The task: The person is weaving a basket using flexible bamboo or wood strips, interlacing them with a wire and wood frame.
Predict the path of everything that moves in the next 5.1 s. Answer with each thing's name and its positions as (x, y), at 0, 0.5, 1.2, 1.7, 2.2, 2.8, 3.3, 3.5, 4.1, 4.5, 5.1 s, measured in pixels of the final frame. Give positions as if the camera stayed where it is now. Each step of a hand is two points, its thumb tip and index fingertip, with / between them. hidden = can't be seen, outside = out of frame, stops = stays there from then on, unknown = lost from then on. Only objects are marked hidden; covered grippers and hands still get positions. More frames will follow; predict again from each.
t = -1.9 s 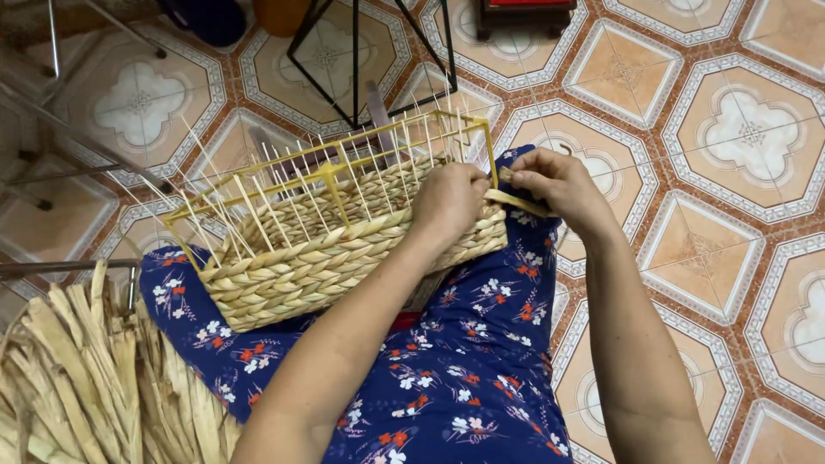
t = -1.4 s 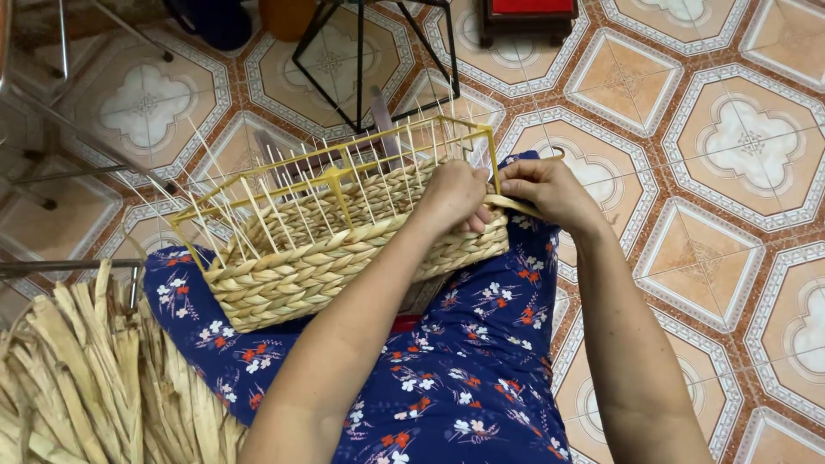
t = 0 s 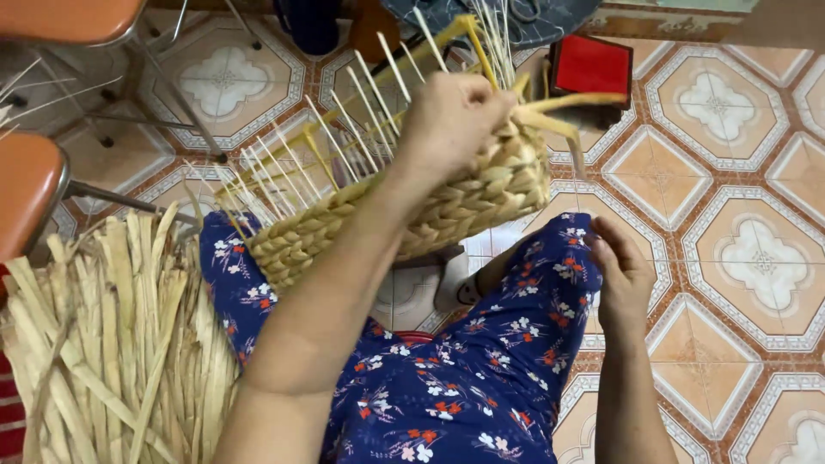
woven basket with yellow wire frame: (387, 180) (430, 245) (410, 240) (413, 236) (414, 234) (403, 238) (401, 237) (399, 237) (416, 233) stops
left hand: (503, 106)/(500, 132) (314, 234)/(317, 249) (321, 267)/(314, 248) (326, 260)/(328, 242) (318, 258)/(323, 249) (316, 265)/(321, 256) (333, 259)/(337, 254) (335, 272)/(343, 243) (320, 252)/(336, 251) (352, 271)/(346, 259) (358, 257)/(359, 254)
right hand: (601, 242)/(602, 221) (565, 279)/(533, 249) (510, 287)/(520, 255) (391, 274)/(369, 263) (368, 291)/(360, 234) (335, 269)/(330, 251) (358, 286)/(343, 254) (388, 276)/(380, 233) (390, 320)/(371, 304) (407, 267)/(390, 241) (417, 304)/(426, 226)

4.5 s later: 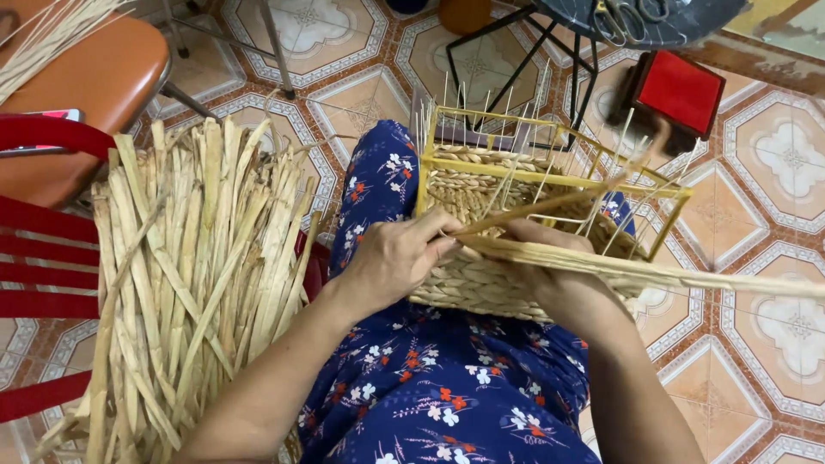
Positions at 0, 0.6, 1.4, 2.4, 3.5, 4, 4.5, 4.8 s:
left hand: (454, 243)/(452, 230) (458, 231)/(459, 228) (464, 232)/(466, 235) (488, 248)/(483, 243) (480, 244)/(472, 238) (472, 248)/(477, 235) (495, 249)/(499, 245) (459, 222)/(456, 215)
right hand: (510, 252)/(496, 221) (553, 294)/(589, 215) (519, 267)/(528, 242) (515, 301)/(522, 274) (540, 297)/(550, 272) (523, 270)/(516, 235) (553, 277)/(562, 243) (542, 305)/(564, 288)

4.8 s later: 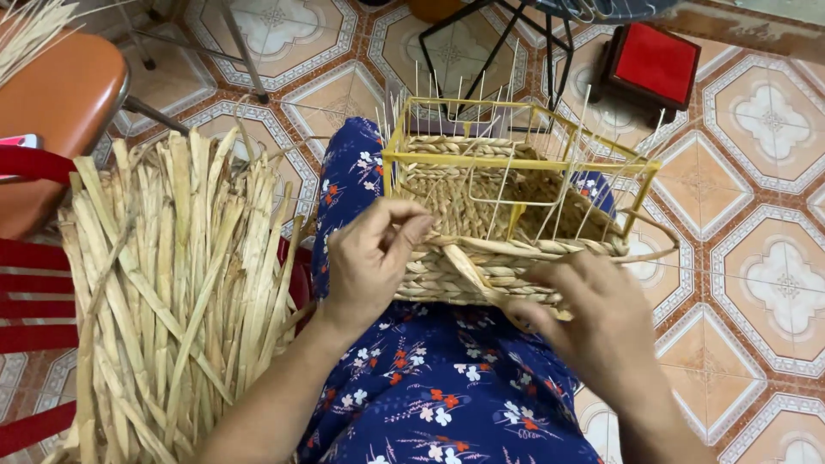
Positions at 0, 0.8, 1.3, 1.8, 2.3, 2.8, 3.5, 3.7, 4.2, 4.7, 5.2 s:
woven basket with yellow wire frame: (509, 209) (509, 208) (507, 207) (509, 210) (508, 208) (508, 205) (509, 209) (503, 211) (513, 211) (511, 209) (527, 208)
left hand: (426, 219)/(423, 212) (475, 243)/(471, 234) (488, 234)/(486, 223) (493, 235)/(503, 232) (490, 282)/(501, 193) (501, 243)/(495, 239) (507, 270)/(504, 252) (504, 266)/(493, 251) (505, 273)/(499, 265) (507, 251)/(500, 236) (524, 237)/(521, 229)
right hand: (518, 294)/(538, 276) (518, 276)/(509, 261) (534, 279)/(517, 267) (543, 273)/(559, 260) (525, 328)/(530, 309) (515, 301)/(542, 257) (545, 281)/(553, 261) (559, 276)/(581, 263) (534, 262)/(544, 236) (625, 242)/(629, 210) (546, 235)/(546, 220)

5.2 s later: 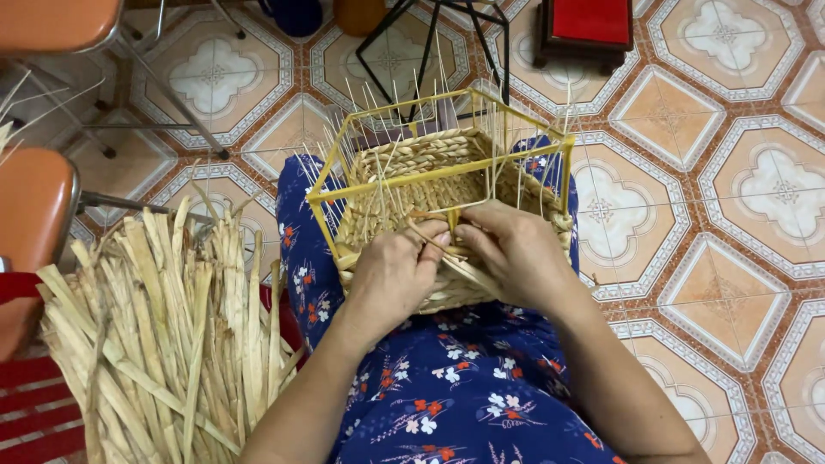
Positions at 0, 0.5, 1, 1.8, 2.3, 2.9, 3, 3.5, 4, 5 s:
left hand: (444, 238)/(444, 230) (439, 231)/(441, 226) (401, 244)/(404, 233) (444, 254)/(466, 236) (457, 243)/(457, 233) (450, 255)/(457, 241) (452, 255)/(458, 241) (449, 250)/(456, 238) (465, 244)/(468, 234) (487, 254)/(495, 242)
right hand: (465, 230)/(463, 214) (511, 207)/(508, 205) (542, 222)/(531, 218) (513, 324)/(515, 290) (505, 265)/(496, 246) (486, 251)/(487, 243) (483, 259)/(481, 248) (476, 279)/(472, 261) (555, 264)/(523, 237) (526, 260)/(515, 243)

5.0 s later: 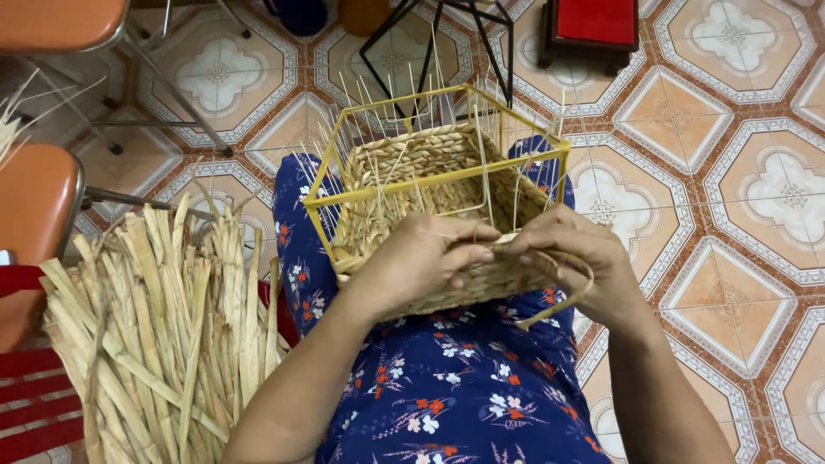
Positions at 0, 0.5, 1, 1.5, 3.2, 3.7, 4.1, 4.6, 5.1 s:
woven basket with yellow wire frame: (438, 206) (436, 203) (433, 208) (433, 206) (434, 213) (434, 213) (436, 212) (426, 221) (426, 221)
long dried fiber strip: hidden hidden hidden hidden (245, 269) (552, 276) (566, 304) (583, 337) (464, 346)
left hand: (488, 253)/(497, 241) (474, 235)/(476, 227) (498, 231)/(489, 226) (501, 247)/(505, 226) (234, 304)/(237, 289) (417, 316)/(423, 293) (491, 253)/(487, 228) (421, 341)/(417, 327) (340, 350)/(335, 352)
right hand: (527, 259)/(516, 242) (507, 238)/(492, 238) (531, 234)/(530, 204) (523, 245)/(527, 216) (502, 279)/(493, 260) outside/(812, 246) unknown

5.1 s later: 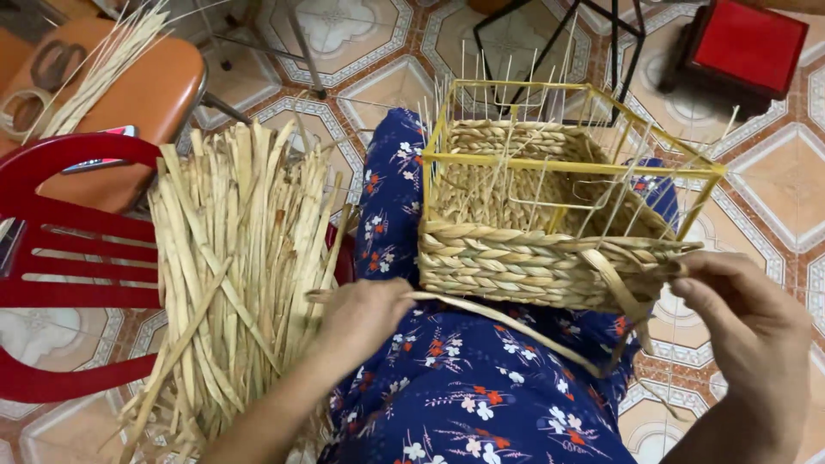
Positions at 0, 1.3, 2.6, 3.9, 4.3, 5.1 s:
woven basket with yellow wire frame: (554, 206) (560, 198) (575, 193) (575, 190) (576, 194) (568, 193)
long dried fiber strip: (541, 338) outside outside outside (740, 274) outside
left hand: (413, 300)/(406, 300) (616, 258)/(623, 228) (630, 246)/(646, 239) (675, 245)/(680, 240) (655, 249)/(666, 241) (629, 254)/(669, 254)
right hand: (684, 289)/(685, 267) (658, 250)/(667, 232) (686, 284)/(704, 268) (706, 284)/(739, 278) (738, 280)/(752, 271) (676, 288)/(703, 260)

